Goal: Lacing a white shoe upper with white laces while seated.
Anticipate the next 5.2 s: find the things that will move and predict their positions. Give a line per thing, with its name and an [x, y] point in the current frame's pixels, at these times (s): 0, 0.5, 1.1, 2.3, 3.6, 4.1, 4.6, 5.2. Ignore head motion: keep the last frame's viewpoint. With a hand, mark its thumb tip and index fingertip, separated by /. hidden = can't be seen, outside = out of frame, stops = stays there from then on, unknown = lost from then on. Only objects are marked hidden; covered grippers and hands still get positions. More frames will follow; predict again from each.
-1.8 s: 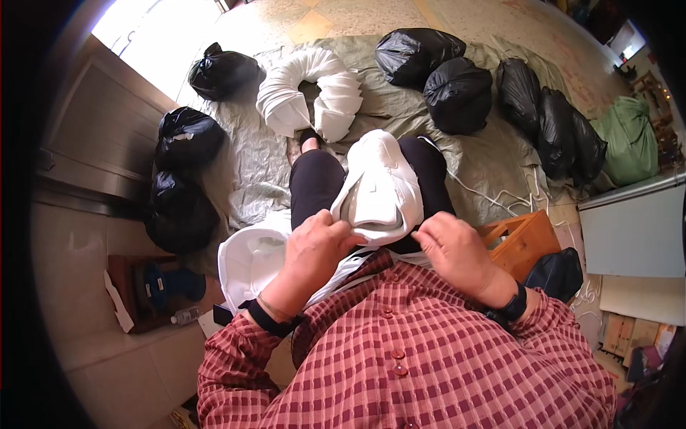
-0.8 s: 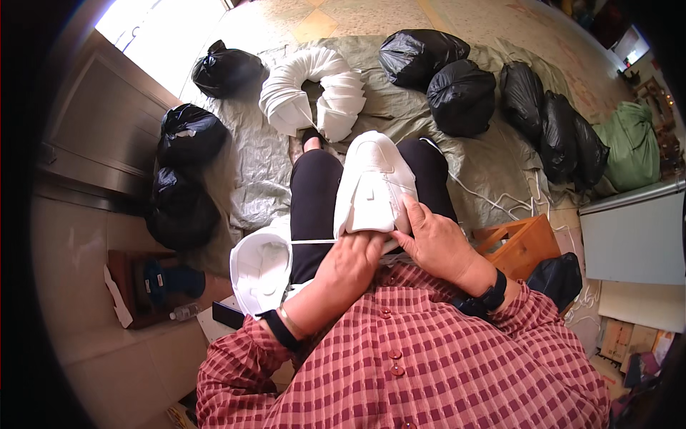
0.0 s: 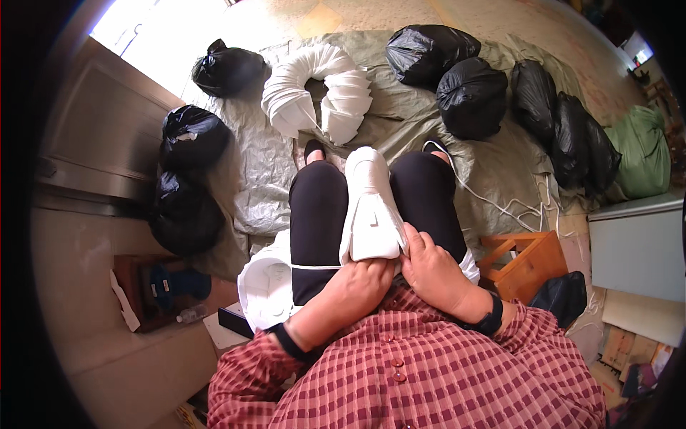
white shoe upper: [371, 209] [375, 209] [380, 211] [393, 200] [375, 215] stops
white shoelace: hidden hidden hidden hidden [398, 279] [419, 267] [426, 204] [378, 141]
left hand: [382, 281]/[386, 259] [361, 250]/[376, 217] [294, 198]/[293, 192] [298, 214]/[296, 217] [373, 300]/[366, 290] [410, 287]/[408, 274] [319, 189]/[338, 174] [187, 136]/[196, 120]
right hand: [404, 260]/[408, 223] [411, 260]/[408, 215] [429, 283]/[408, 241] [445, 252]/[433, 250] [421, 274]/[422, 253] [433, 268]/[435, 260] [538, 183]/[541, 182] [545, 175]/[546, 178]

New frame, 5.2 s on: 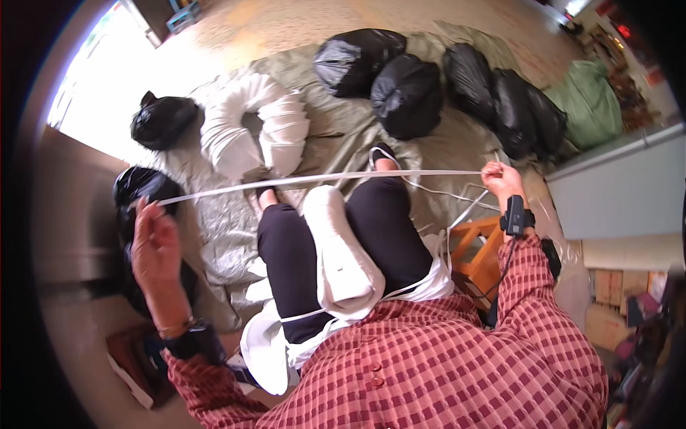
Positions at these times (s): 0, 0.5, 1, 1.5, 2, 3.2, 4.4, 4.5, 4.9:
white shoelace: [327, 177] [342, 148] [323, 166] [343, 189] [339, 190] [349, 184] [345, 191] stops
left hand: [142, 215]/[146, 196] [112, 216]/[116, 205] [122, 264]/[124, 253] [329, 281]/[326, 284] [315, 267]/[316, 256] [313, 254]/[316, 256] [349, 246]/[340, 244] stops
right hand: [496, 159]/[497, 163] [521, 111]/[521, 111] [538, 70]/[533, 66] [364, 270]/[371, 250] [389, 255]/[385, 246] [357, 238]/[357, 234] [359, 246]/[363, 235] [360, 239]/[364, 230] [362, 241]/[357, 237]

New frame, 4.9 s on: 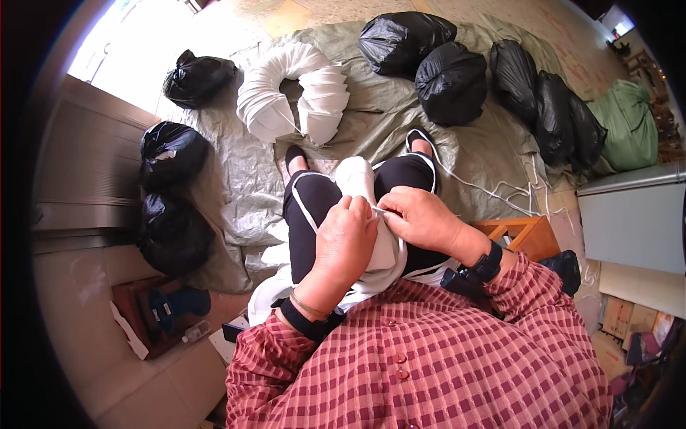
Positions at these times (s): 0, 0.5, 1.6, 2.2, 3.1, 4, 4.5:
white shoelace: [379, 163] [379, 168] [392, 194] [392, 193] [400, 185] [384, 197] [357, 187]
left hand: [372, 221]/[363, 214] [371, 246]/[372, 235] [344, 229]/[343, 225] [346, 229]/[344, 226] [351, 225]/[348, 219] [361, 221]/[360, 217] [345, 207]/[346, 194]
right hand: [388, 215]/[384, 210] [385, 223]/[381, 203] [382, 252]/[367, 233] [382, 247]/[373, 231] [368, 224]/[372, 212] [394, 196]/[391, 197] [367, 191]/[362, 181]

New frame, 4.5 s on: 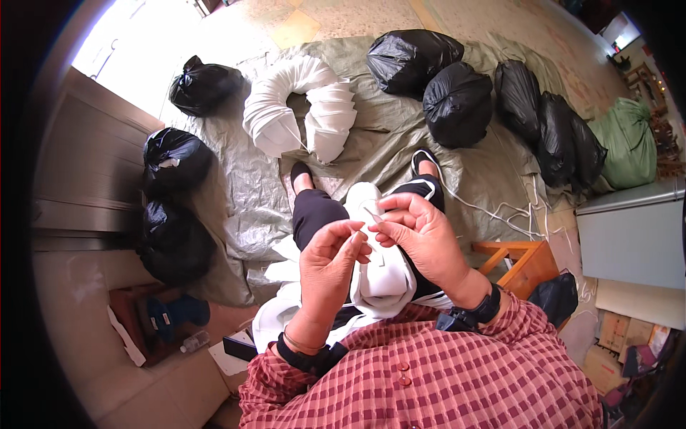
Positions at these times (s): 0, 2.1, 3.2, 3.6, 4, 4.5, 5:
white shoelace: [371, 217] [366, 225] [178, 216] [232, 223] [196, 214] [364, 186] [375, 241]
left hand: [358, 236]/[359, 222] [378, 249]/[381, 247] unknown
right hand: [381, 222]/[375, 210] [342, 207]/[314, 185] [361, 263]/[346, 239] [369, 276]/[364, 243] [353, 245]/[356, 246] [389, 189]/[372, 212] [492, 211]/[494, 215]

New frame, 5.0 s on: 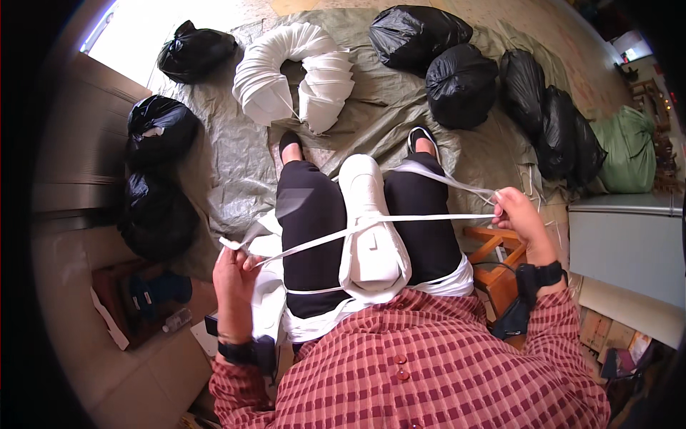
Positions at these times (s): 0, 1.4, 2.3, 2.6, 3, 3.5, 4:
white shoelace: [370, 221] [368, 220] [367, 202] [372, 205] stops
left hand: [227, 240]/[235, 246] [357, 266]/[356, 237] [347, 250]/[351, 239] [355, 224]/[338, 236] [359, 215]/[342, 231] [349, 258]/[362, 244] [348, 242]/[355, 222]
right hand: [492, 199]/[493, 203] [396, 262]/[392, 224] [379, 164]/[376, 162] [393, 236]/[397, 209] [394, 229]/[387, 212] [393, 227]/[391, 212] [392, 246]/[386, 228]

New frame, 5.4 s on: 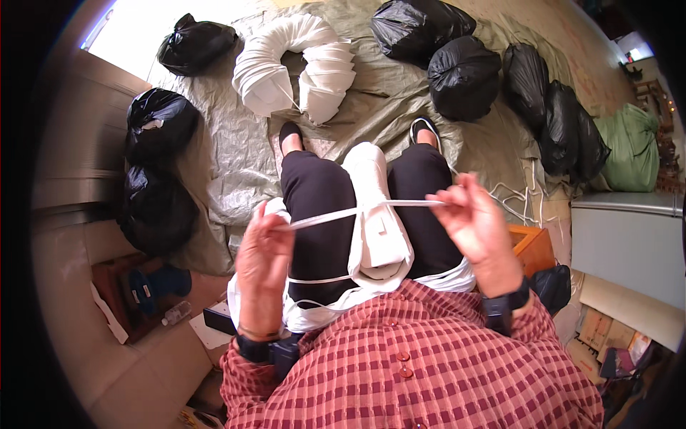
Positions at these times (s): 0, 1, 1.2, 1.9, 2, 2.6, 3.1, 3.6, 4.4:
left hand: [256, 216]/[264, 199] [342, 234]/[340, 230] [341, 240]/[339, 239] [326, 236]/[328, 227] [335, 236]/[337, 222] [349, 238]/[359, 217] [363, 233]/[360, 218] [348, 219]/[349, 198] [359, 210]/[359, 215]
right hand: [474, 175]/[458, 179] [409, 215]/[408, 210] [403, 208]/[401, 203] [396, 231]/[402, 207] [406, 226]/[407, 205] [388, 232]/[380, 217] [385, 240]/[381, 230] [390, 234]/[379, 217] [394, 237]/[381, 218]

